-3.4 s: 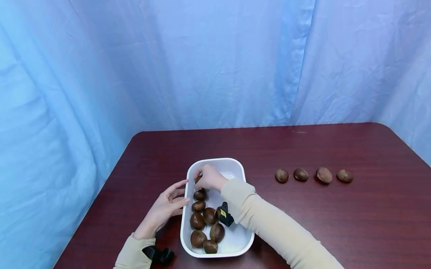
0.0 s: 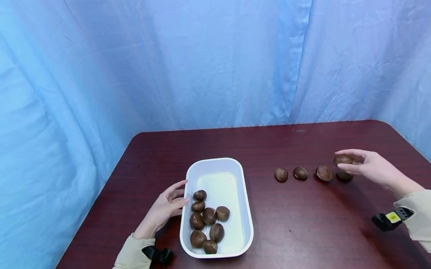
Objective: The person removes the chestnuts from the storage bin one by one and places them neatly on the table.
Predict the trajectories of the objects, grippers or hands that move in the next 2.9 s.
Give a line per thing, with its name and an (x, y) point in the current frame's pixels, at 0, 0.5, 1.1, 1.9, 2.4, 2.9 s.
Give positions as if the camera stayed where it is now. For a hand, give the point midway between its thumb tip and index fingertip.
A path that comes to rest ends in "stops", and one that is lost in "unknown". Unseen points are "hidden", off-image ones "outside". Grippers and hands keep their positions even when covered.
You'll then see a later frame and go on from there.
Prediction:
brown chestnut: (343, 160) (366, 167) (367, 172) stops
right hand: (337, 159) (361, 166) (365, 170) (371, 165) (327, 166) (276, 173)

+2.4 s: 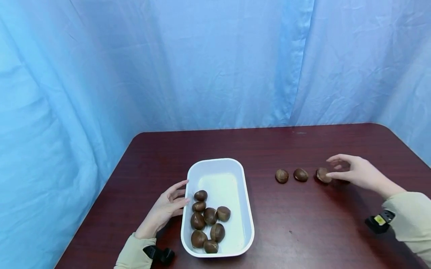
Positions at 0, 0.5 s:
right hand: (327, 168) (277, 174)

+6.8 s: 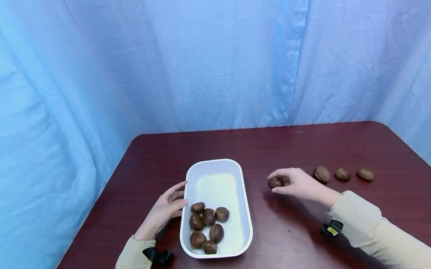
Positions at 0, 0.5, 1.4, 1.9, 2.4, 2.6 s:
brown chestnut: (275, 183) (284, 195) (282, 195) (282, 190) stops
right hand: (272, 184) (281, 194) (280, 196) (281, 186) (280, 185) (277, 183)

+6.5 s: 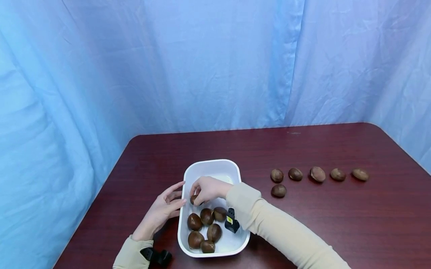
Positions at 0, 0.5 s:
brown chestnut: (195, 200) (196, 187)
right hand: (197, 201) (198, 189)

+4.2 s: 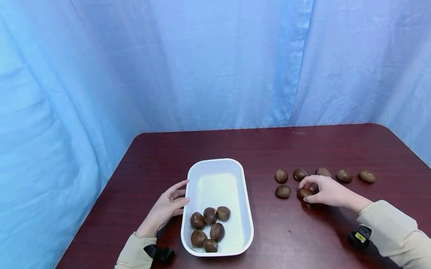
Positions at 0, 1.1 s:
right hand: (303, 193) (303, 184)

